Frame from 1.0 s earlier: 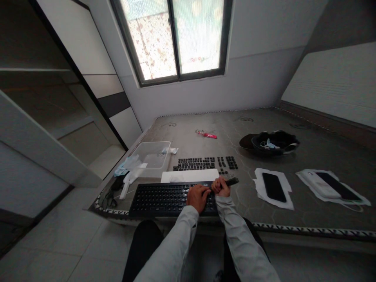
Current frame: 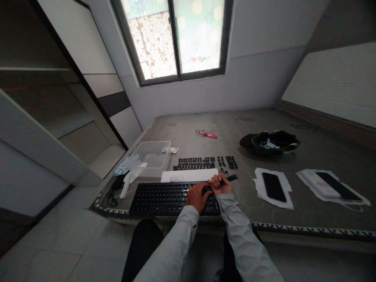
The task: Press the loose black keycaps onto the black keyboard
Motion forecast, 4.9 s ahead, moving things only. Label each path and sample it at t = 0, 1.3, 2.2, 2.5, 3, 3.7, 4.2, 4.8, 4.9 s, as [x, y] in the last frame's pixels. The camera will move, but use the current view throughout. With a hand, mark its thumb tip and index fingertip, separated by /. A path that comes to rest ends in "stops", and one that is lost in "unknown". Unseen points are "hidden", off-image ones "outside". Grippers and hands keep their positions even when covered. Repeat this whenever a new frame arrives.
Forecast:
black keycap prying tool: [229, 179] [216, 188] stops
left hand: [211, 193]/[209, 187] [204, 187]/[207, 189] [207, 188]/[208, 188] [205, 188]/[207, 187] [207, 189]/[208, 189] [210, 191]/[208, 192] [208, 190]/[209, 185] stops
right hand: [221, 174]/[221, 182] [209, 189]/[210, 188] stops

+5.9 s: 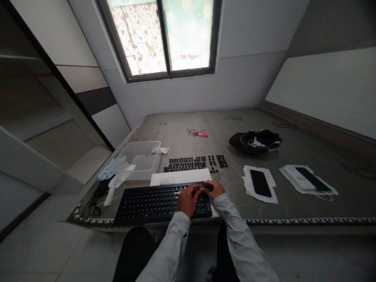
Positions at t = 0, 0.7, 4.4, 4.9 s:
black keycap prying tool: [207, 186] [233, 160] [230, 151] [225, 182]
right hand: [200, 188]/[202, 187] [225, 160]/[228, 161] [224, 149]/[220, 154] [216, 174]/[215, 183]

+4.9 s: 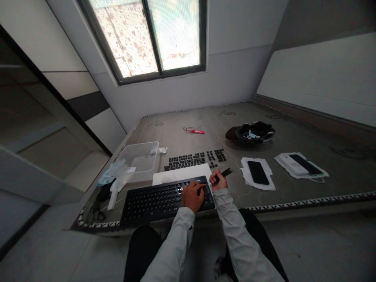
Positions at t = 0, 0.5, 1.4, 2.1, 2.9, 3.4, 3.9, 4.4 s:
black keycap prying tool: [224, 174] [218, 173] [213, 177] [216, 184] [212, 185] [209, 176] [215, 180] [221, 173]
right hand: [215, 167]/[215, 176] [210, 169]/[211, 175] [205, 174]/[206, 182] [207, 180]/[209, 188] [202, 182]/[206, 192] [202, 173]/[203, 183] [207, 173]/[208, 183] [215, 168]/[215, 179]

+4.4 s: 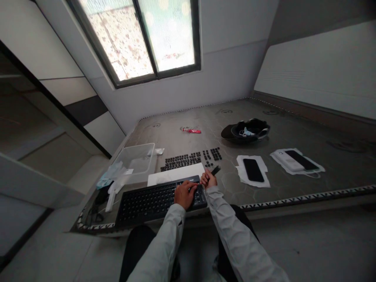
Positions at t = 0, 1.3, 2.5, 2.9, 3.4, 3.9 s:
black keycap prying tool: [213, 172] [212, 177] [209, 183] [212, 175] [198, 180] [214, 169]
left hand: [196, 186]/[198, 186] [196, 186]/[198, 187] [196, 187]/[197, 188] [191, 182]/[192, 184] [189, 182]/[191, 184] [192, 183]/[194, 186]
right hand: [207, 167]/[208, 178] [203, 173]/[204, 182] [199, 177]/[202, 186] [201, 172]/[204, 180] [193, 184]/[196, 182] [207, 171]/[209, 169]

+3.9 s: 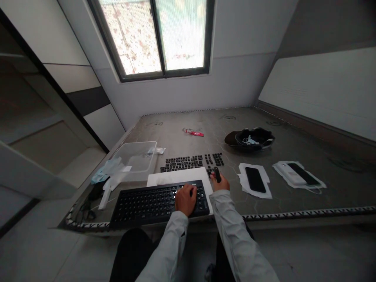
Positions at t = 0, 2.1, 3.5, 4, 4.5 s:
black keycap prying tool: [217, 175] hidden [219, 186] [219, 185] [215, 186]
left hand: [195, 188]/[196, 190] [196, 191]/[199, 194] [198, 193]/[202, 197] stops

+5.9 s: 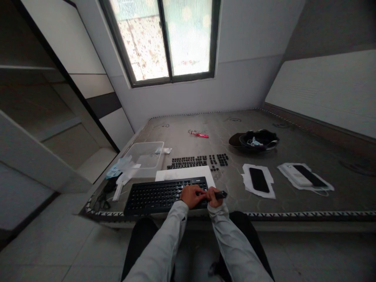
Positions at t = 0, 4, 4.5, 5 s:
black keycap prying tool: [219, 195] [236, 161] [235, 159] [233, 156]
left hand: [207, 196]/[206, 195] [204, 191]/[207, 193] stops
right hand: [211, 189]/[211, 199] [234, 165]/[240, 166] unknown

